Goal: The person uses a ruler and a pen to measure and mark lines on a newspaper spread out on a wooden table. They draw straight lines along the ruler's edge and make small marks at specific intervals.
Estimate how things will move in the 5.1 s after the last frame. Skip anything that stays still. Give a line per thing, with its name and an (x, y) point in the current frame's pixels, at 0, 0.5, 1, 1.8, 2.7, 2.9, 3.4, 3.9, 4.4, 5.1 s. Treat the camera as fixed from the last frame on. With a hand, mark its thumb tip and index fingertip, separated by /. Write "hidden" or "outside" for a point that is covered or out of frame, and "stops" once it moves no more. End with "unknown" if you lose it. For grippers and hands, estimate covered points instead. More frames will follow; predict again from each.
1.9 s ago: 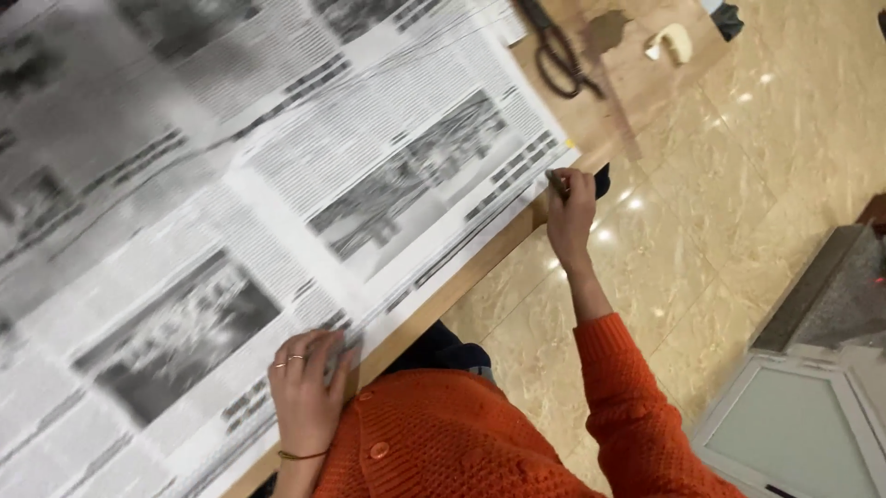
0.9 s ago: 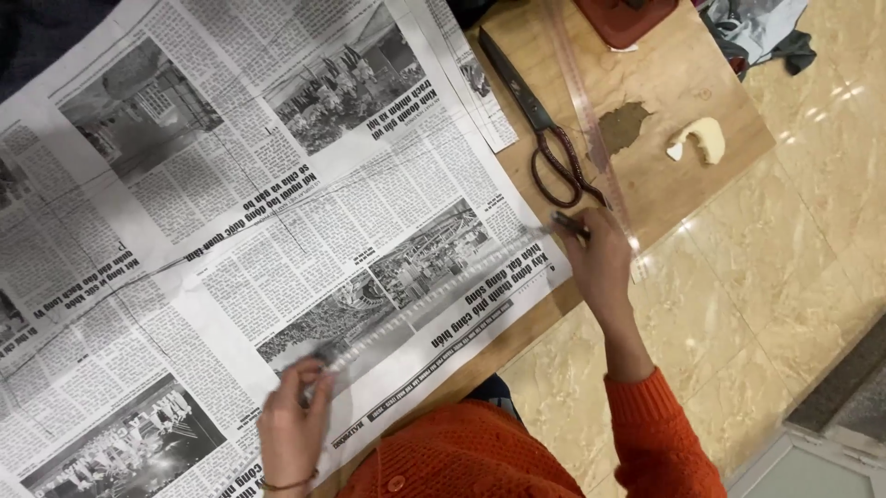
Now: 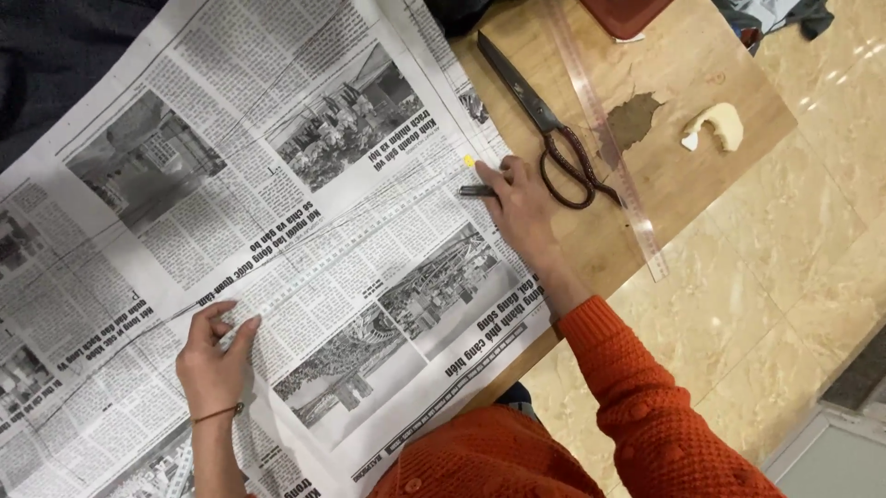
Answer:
black pen: (479, 191) (467, 202) (468, 198) (463, 194) (465, 193) (466, 191) (517, 158) (501, 157) (502, 170) (473, 170)
white measuring tape with yellow tip: (270, 306) (277, 307) (273, 303) (274, 303) (276, 299) (274, 303) (265, 303) (263, 305) (263, 308) (252, 313)
left hand: (256, 322)/(234, 306) (273, 314)/(248, 305) (264, 318)/(239, 304) (466, 228)/(446, 199) (469, 232)/(445, 194) (469, 229)/(447, 189) (481, 226)/(449, 179) (482, 224)/(450, 176) (482, 226)/(450, 178) (383, 276)/(339, 254)
right hand: (484, 187)/(479, 164) (468, 204)/(467, 169) (468, 202)/(471, 163) (462, 197)/(470, 163) (464, 199)/(472, 161) (463, 199)/(471, 160) (513, 144)/(483, 149) (463, 156)/(475, 166) (468, 157)/(465, 164) (446, 157)/(441, 165)

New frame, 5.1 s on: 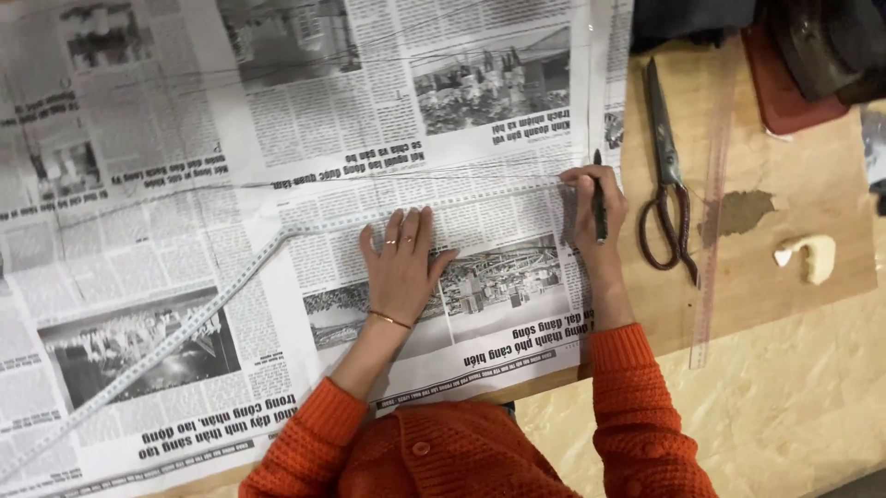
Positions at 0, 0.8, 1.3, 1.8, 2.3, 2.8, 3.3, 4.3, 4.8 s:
black pen: (598, 196) (492, 202) (491, 200) (501, 187) (452, 200) (364, 216) (366, 213) (342, 272) (331, 278)
white measuring tape with yellow tip: (325, 227) (323, 223) (325, 223) (303, 228) (265, 240) (257, 236) (260, 235) (200, 254) (194, 254)
left hand: (456, 250)/(426, 211) (449, 245)/(432, 209) (448, 245)/(432, 208) (352, 256)/(315, 216) (339, 269)/(308, 228) (342, 272)/(312, 228) (343, 270)/(312, 225) (134, 291)/(94, 247) (286, 297)/(246, 243)
right hand: (583, 173)/(566, 176) (460, 192)/(464, 205) (457, 193)/(462, 208) (469, 183)/(474, 197) (416, 190)/(418, 204) (329, 209)/(342, 222) (332, 206)/(332, 213) (317, 246)/(314, 246) (305, 249)/(303, 248)

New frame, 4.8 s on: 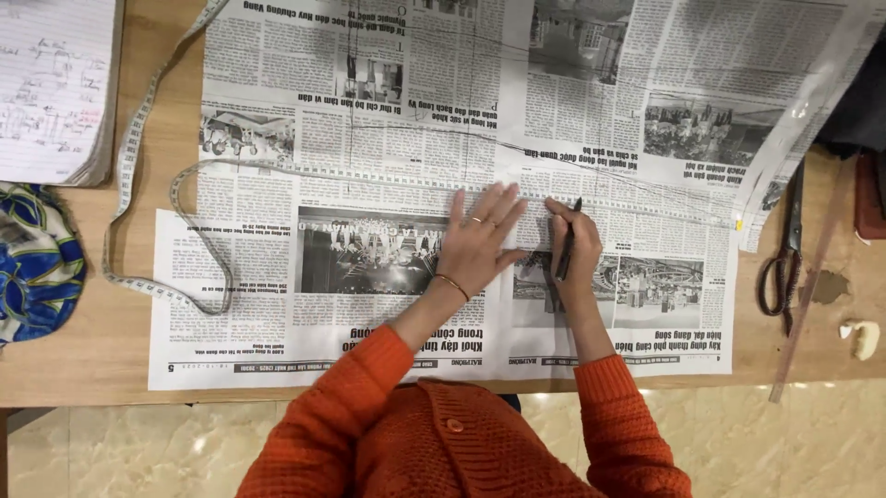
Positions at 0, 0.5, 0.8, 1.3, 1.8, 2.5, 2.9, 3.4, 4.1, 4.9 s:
black pen: (568, 239) (568, 239) (568, 240) (531, 223) (454, 188) (453, 185) (463, 183) (462, 181) (494, 245) (629, 357)
white measuring tape with yellow tip: (450, 187) (449, 185) (449, 184) (431, 184) (400, 188) (399, 188) (395, 180) (390, 184) (438, 186) (440, 171)
left hand: (526, 244)/(514, 190) (418, 222)/(395, 174) (404, 219)/(380, 172) (418, 228)/(400, 183) (415, 228)/(400, 184) (415, 227)/(401, 183) (375, 217)/(350, 174) (285, 203)/(240, 166) (293, 204)/(248, 165) (330, 190)/(277, 164)
right hand: (555, 210)/(547, 209) (554, 210)/(546, 211) (553, 210)/(548, 215) (489, 191)/(482, 187) (425, 173)/(430, 188) (423, 171)/(430, 191) (431, 172)/(437, 188) (429, 170)/(436, 188) (475, 230)/(467, 238) (632, 359)/(632, 331)

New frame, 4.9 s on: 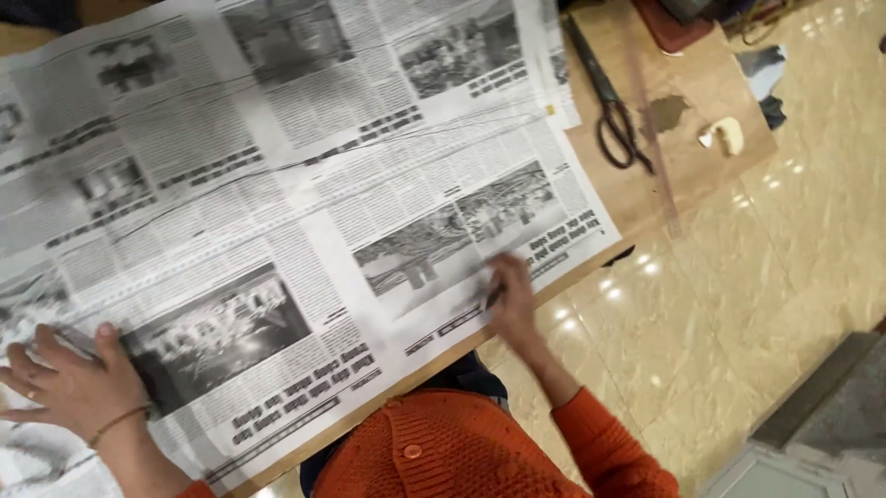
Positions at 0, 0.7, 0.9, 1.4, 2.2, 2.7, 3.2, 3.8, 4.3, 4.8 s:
black pen: (494, 292) (656, 161) (665, 159) (658, 293) (636, 312) (629, 290) (623, 296) (625, 292) (623, 290) (655, 263)
white measuring tape with yellow tip: (270, 221) (344, 193) (333, 195) (358, 188) (375, 189) stops
clear pink ruler: (648, 125) (640, 99) (642, 96) (600, 167) (540, 183) (555, 183) (551, 185) (553, 185) (552, 187) (572, 200)
left hand: (104, 320)/(47, 324) (514, 176)/(498, 145) (492, 150)/(480, 122) (487, 120)/(466, 98) (564, 182)/(531, 134) (571, 181)/(538, 136) (568, 178)/(536, 138) (568, 180)/(536, 138) (566, 181)/(536, 139) (572, 202)/(537, 141)
right hand: (494, 293)/(487, 267) (644, 174)/(667, 167) (642, 174)/(667, 170) (647, 280)/(645, 293) (626, 306)/(620, 312) (616, 289)/(613, 279) (610, 294)/(607, 287) (612, 290)/(609, 286) (613, 289)/(609, 287) (635, 259)/(636, 253)

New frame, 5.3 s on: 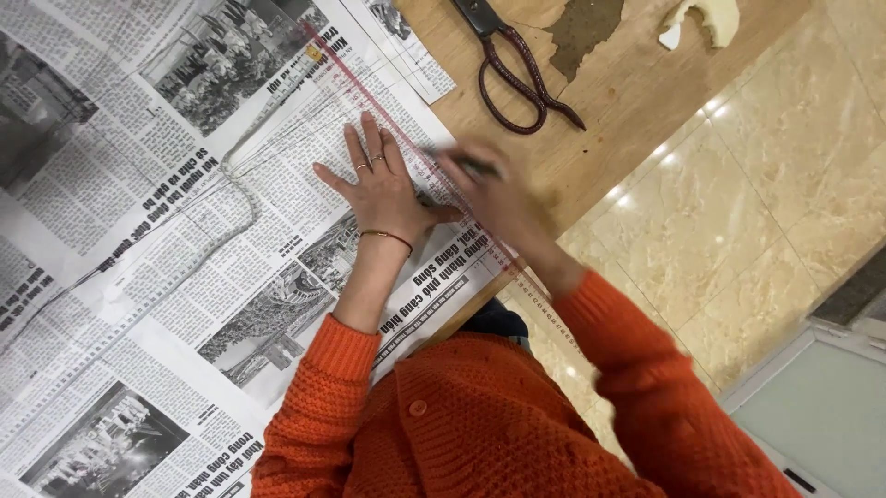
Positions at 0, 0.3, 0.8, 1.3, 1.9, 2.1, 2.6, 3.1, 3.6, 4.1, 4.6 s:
black pen: (460, 160) (444, 134) (591, 281) (516, 349) (450, 380) (452, 379) (452, 368) stops
white measuring tape with yellow tip: (198, 263) (198, 263) (198, 263) (115, 338) (70, 372) stops
clear pink ruler: (454, 196) (456, 200) (462, 208) (408, 232) (348, 289) (351, 290) (332, 275) stops
left hand: (464, 218)/(388, 135) (466, 217)/(389, 132) (468, 217)/(384, 130) (318, 213)/(261, 167) (321, 262)/(256, 205) (324, 262)/(263, 201) (317, 266)/(256, 204) stops
right hand: (424, 159)/(429, 153) (416, 138)/(415, 140) (554, 265)/(548, 261) (488, 343)/(509, 360) (425, 374)/(444, 390) (425, 372)/(445, 390) (426, 361)/(442, 374) stops

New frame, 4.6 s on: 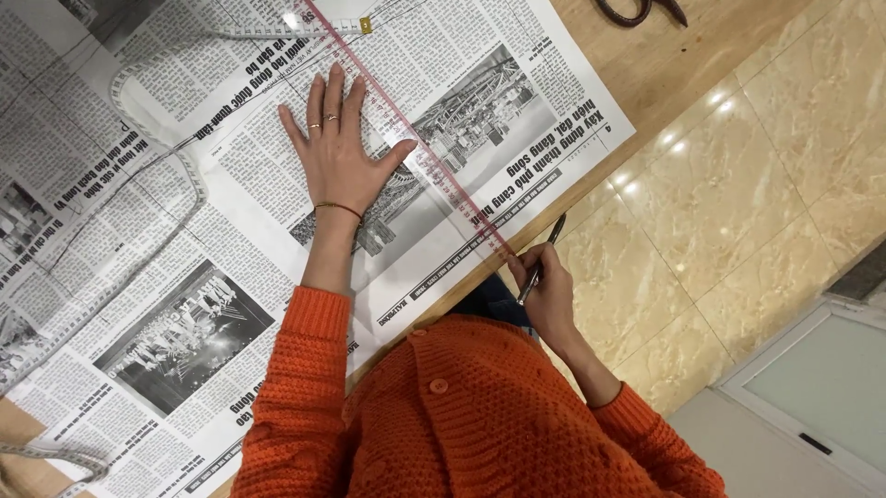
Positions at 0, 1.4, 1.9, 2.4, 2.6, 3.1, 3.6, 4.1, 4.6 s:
black pen: (541, 259) (560, 269) (487, 185) (456, 137) (523, 220) (366, 29) (534, 269) (464, 352) (452, 340)
clear pink ruler: (432, 162) (442, 173) (440, 174) (443, 171) (445, 174) (445, 178) (435, 178) (348, 226) (346, 235)
left hand: (418, 140)/(360, 78) (442, 171)/(359, 75) (440, 183)/(356, 76) (435, 181)/(359, 78) (439, 182)/(362, 78) (432, 179)/(357, 77) (435, 180)/(351, 77) (289, 220)/(222, 171) (306, 231)/(255, 166)
right hand: (510, 260)/(525, 268) (551, 256)/(540, 246) (471, 179)/(468, 182) (429, 135)/(437, 152) (496, 208)/(511, 226) (347, 29)/(363, 47) (529, 268)/(520, 252) (448, 341)/(447, 321) (443, 341)/(437, 330)

